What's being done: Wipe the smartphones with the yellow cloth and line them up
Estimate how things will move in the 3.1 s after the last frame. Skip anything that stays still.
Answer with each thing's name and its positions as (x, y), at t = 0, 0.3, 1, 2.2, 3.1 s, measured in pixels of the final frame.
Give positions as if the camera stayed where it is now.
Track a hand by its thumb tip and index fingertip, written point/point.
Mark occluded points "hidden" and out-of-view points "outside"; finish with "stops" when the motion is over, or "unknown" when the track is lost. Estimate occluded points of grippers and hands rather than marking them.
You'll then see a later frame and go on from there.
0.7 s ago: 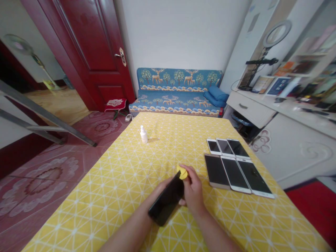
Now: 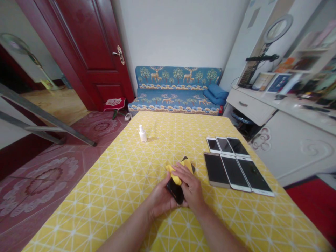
black smartphone: (178, 186) (168, 169) (175, 170) (183, 195) (167, 169)
yellow cloth: (180, 172) (168, 185) (174, 179) (198, 170) (162, 170)
left hand: (171, 171)/(187, 177) (163, 166)/(178, 175) (171, 177)/(176, 172) (183, 193)/(192, 180) (162, 171)/(175, 165)
right hand: (181, 177)/(172, 172) (169, 196)/(158, 193) (181, 185)/(173, 176) (200, 172)/(194, 165) (165, 186)/(163, 170)

